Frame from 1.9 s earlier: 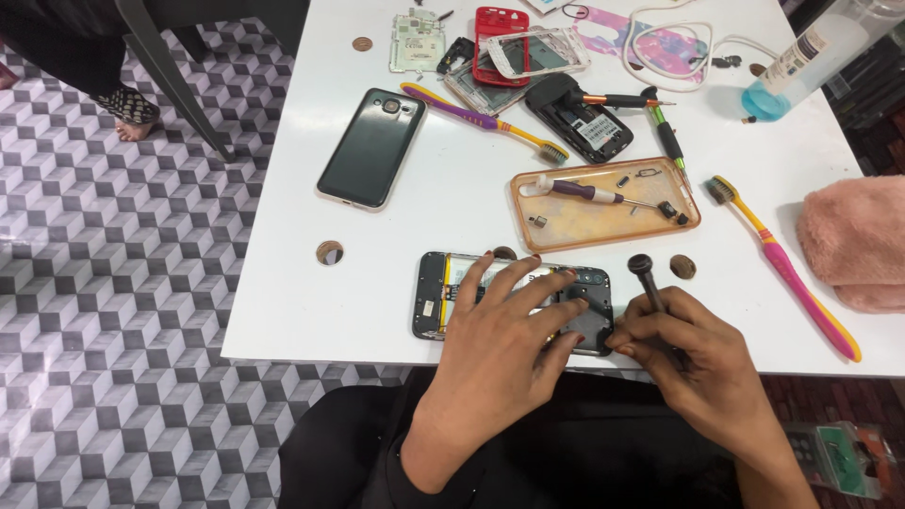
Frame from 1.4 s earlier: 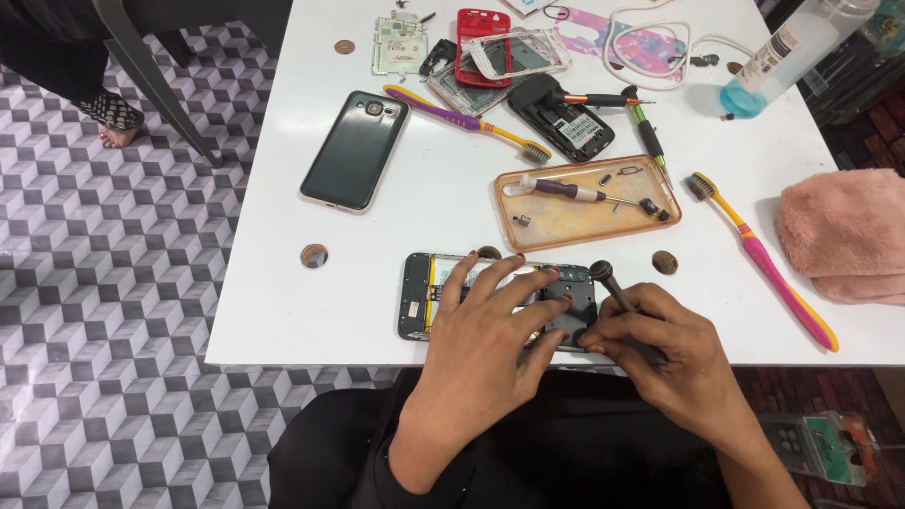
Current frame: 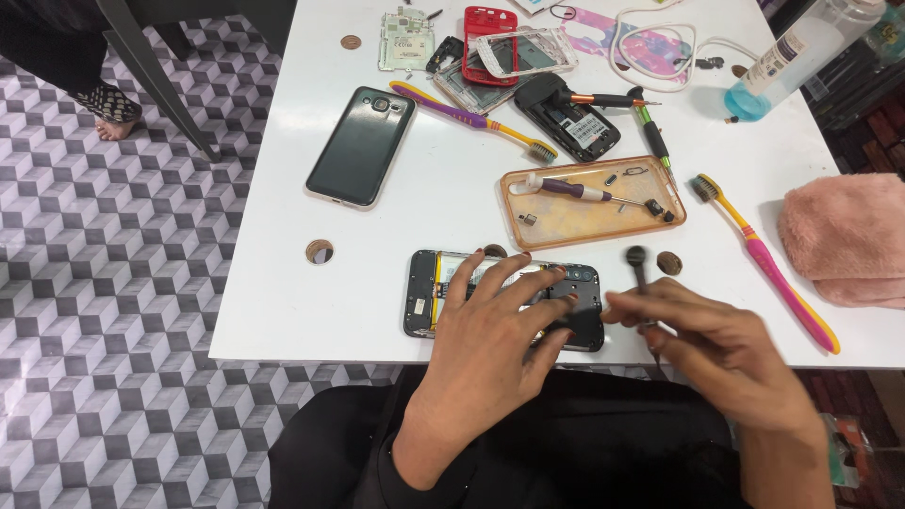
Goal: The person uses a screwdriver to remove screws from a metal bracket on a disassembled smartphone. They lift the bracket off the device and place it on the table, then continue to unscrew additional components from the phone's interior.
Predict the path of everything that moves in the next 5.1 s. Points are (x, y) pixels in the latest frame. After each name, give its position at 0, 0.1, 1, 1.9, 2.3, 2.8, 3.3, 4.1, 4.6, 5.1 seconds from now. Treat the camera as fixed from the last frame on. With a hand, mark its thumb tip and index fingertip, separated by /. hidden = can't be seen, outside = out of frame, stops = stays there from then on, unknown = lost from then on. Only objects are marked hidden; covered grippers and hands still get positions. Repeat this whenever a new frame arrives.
silver screwdriver with black cap: (645, 294) (662, 294) (663, 302) (657, 325) (658, 302) (670, 178) (632, 209) (639, 190) (632, 208) (632, 208)
right hand: (656, 345)/(618, 300) (661, 335)/(638, 274) (620, 328)/(697, 263) (644, 332)/(713, 279) (649, 311)/(705, 257) (644, 180)/(648, 169) (602, 237)/(599, 222) (615, 215)/(612, 196) (600, 270)/(585, 161) (600, 257)/(598, 146)

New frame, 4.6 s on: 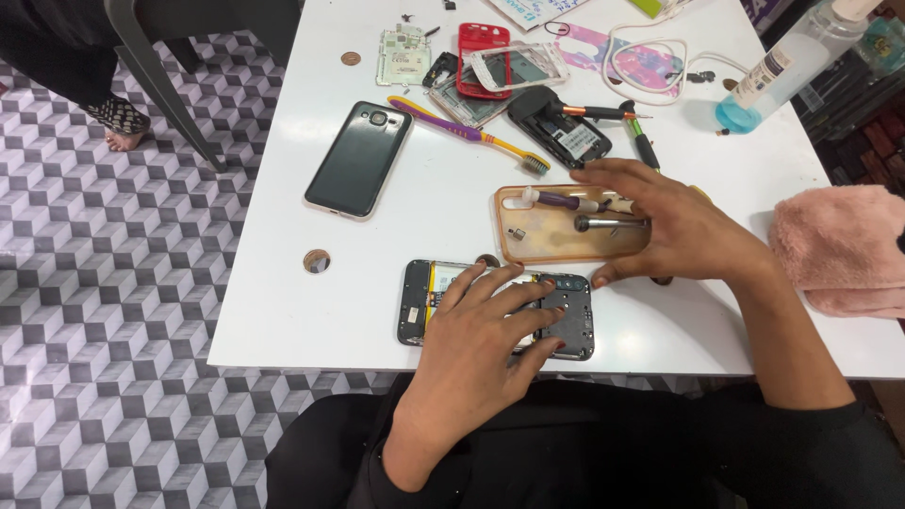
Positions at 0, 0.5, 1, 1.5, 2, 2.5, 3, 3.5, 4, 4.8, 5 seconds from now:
silver screwdriver with black cap: (612, 223) (612, 223) (641, 200) (684, 161) (689, 133) (633, 154) (625, 168) (622, 167) (691, 188) (637, 236) (649, 245)
purple and white screwdriver: (570, 202) (570, 202) (577, 197) (634, 133) (666, 95) (618, 128) (581, 160) (572, 195) stops
opened smartphone with exposed battery: (495, 308) (495, 309) (496, 310) (495, 309) (497, 296) (497, 296) (497, 296) (497, 296) (497, 296) (514, 305) (516, 305)
left hand: (553, 344)/(555, 319) (554, 348)/(554, 317) (555, 349)/(556, 319) (557, 345)/(555, 317) (579, 433)/(581, 413) (540, 395)/(529, 362) (540, 404)/(520, 347) (556, 401)/(529, 325) (575, 347)/(565, 265) (574, 356)/(559, 278) (574, 355)/(563, 280)
right hand: (593, 279)/(577, 172) (593, 267)/(591, 157) (607, 211)/(606, 182) (649, 160)/(644, 155) (675, 121)/(648, 133) (630, 154)/(621, 155) (618, 168)/(614, 160) (617, 162)/(620, 167) (727, 180)/(678, 206) (625, 283)/(639, 209) (628, 289)/(662, 212)

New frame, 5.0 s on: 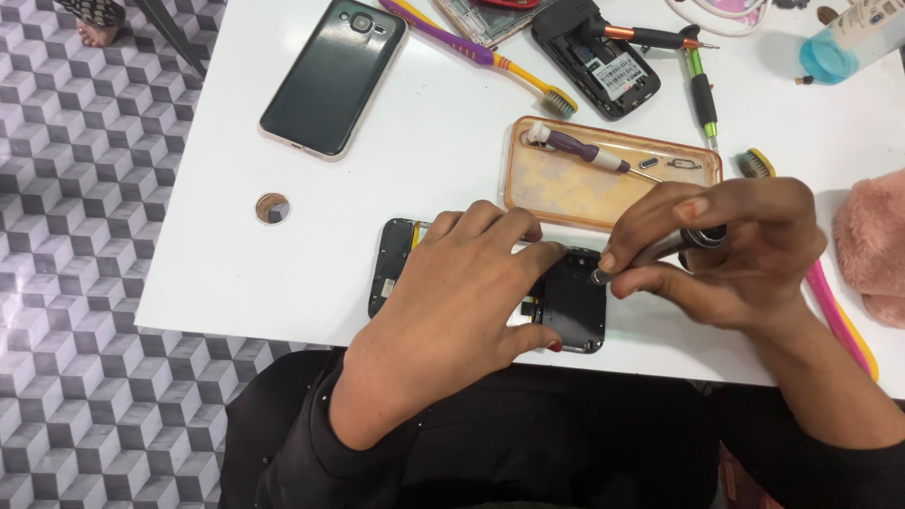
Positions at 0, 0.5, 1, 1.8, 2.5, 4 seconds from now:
silver screwdriver with black cap: (653, 252) (630, 233) (623, 210) (640, 225) (630, 219) (640, 210)
left hand: (549, 349)/(548, 258) (559, 352)/(560, 248) (569, 344)/(558, 240) (559, 344)/(556, 234) (562, 314)/(547, 245) (562, 315)/(543, 244)
right hand: (625, 282)/(685, 189) (617, 265)/(669, 182) (599, 263)/(657, 159) (604, 277)/(690, 182) (608, 277)/(677, 183) (617, 245)/(690, 169)

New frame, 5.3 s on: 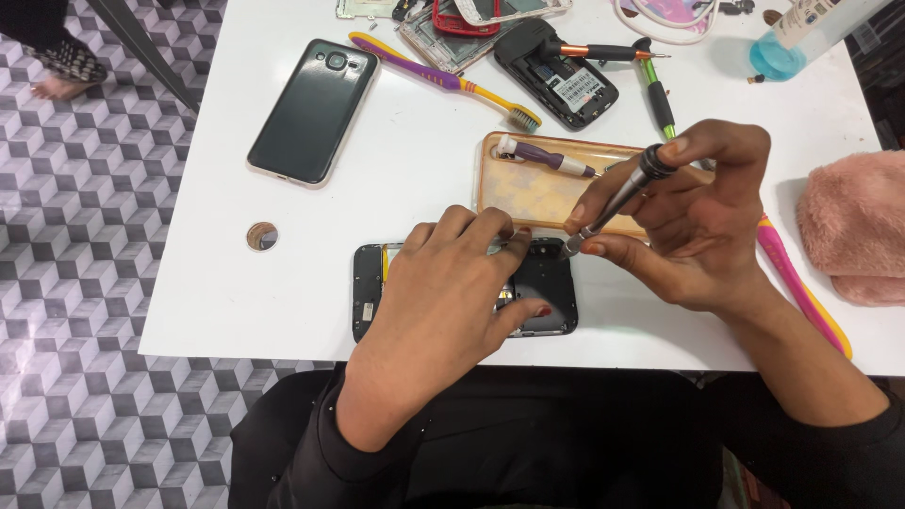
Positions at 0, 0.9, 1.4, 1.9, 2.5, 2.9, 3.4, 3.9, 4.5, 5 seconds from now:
silver screwdriver with black cap: (615, 202) (600, 209) (598, 211) (602, 215) (597, 220) (603, 217) (623, 192) (602, 253) (597, 261) (603, 261)
left hand: (543, 314)/(517, 244) (539, 313)/(515, 244) (529, 301)/(529, 262) (525, 285)/(518, 240) (509, 267)/(515, 246) (544, 302)/(520, 242) (547, 351)/(521, 239) (540, 346)/(517, 246) (519, 314)/(511, 246) (519, 315)/(514, 249)
right hand: (591, 241)/(652, 166) (578, 251)/(648, 164) (579, 252)/(645, 171) (582, 253)/(650, 175) (578, 260)/(643, 182) (582, 256)/(651, 176) (606, 226)/(680, 119) (587, 290)/(624, 186) (591, 310)/(621, 214) (593, 312)/(629, 212)

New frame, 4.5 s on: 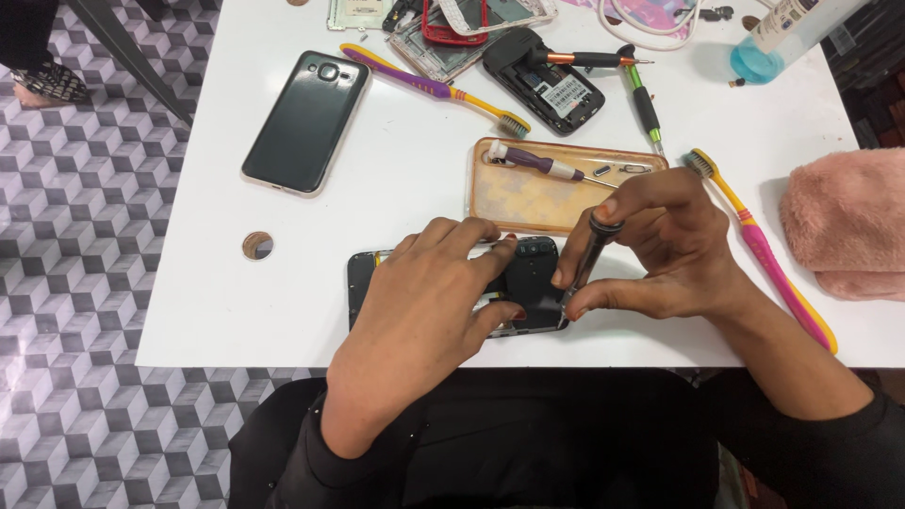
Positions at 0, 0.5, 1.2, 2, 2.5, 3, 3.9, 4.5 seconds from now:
silver screwdriver with black cap: (587, 262) (593, 261) (609, 287) (635, 308) (640, 311) (638, 314) (674, 306) (680, 279)
left hand: (512, 315)/(504, 249) (513, 317)/(507, 252) (526, 326)/(530, 287) (534, 344)/(541, 273) (537, 338)/(540, 266) (538, 337)/(537, 268) (537, 337)/(541, 261) (536, 324)/(545, 256)
right hand: (582, 309)/(608, 216) (584, 312)/(616, 214) (587, 313)/(655, 258) (596, 337)/(695, 288) (600, 331)/(705, 281) (584, 333)/(696, 287) (637, 316)/(749, 278) (647, 291)/(783, 244)

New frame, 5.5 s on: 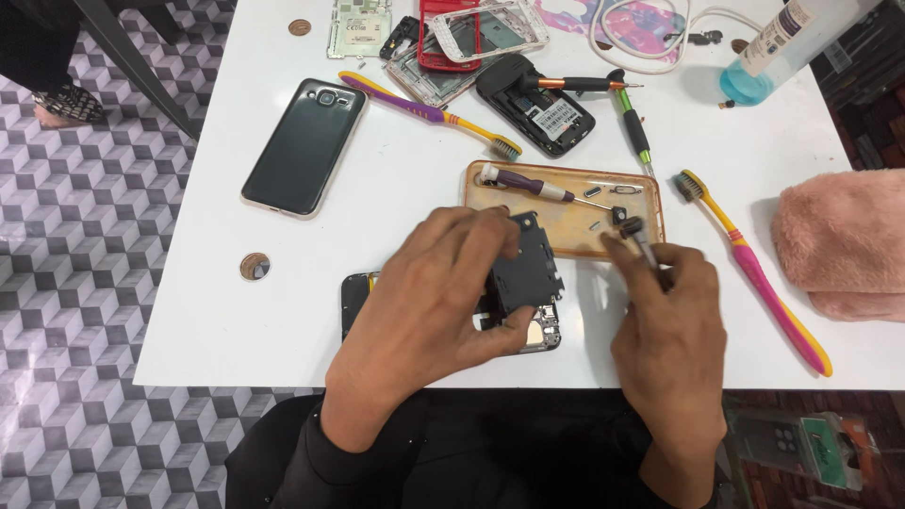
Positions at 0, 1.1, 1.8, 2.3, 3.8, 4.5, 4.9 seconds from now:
silver screwdriver with black cap: (646, 254) (704, 261) (671, 249) (673, 242) (723, 267) (719, 271) (655, 301)
black phone cover bracket: (525, 263) (610, 250) (588, 248) (588, 242) (623, 243) (619, 258) (583, 332)
left hand: (526, 313)/(504, 234) (628, 301)/(579, 233) (535, 270)/(552, 235) (565, 319)/(565, 299) (585, 348)/(564, 327) (535, 250)/(526, 233) (575, 357)/(579, 315)
right hand: (644, 293)/(615, 236) (647, 279)/(657, 265) (633, 274)/(642, 245) (637, 262)/(643, 240) (664, 267)/(682, 246) (662, 276)/(677, 257) (613, 325)/(617, 307)

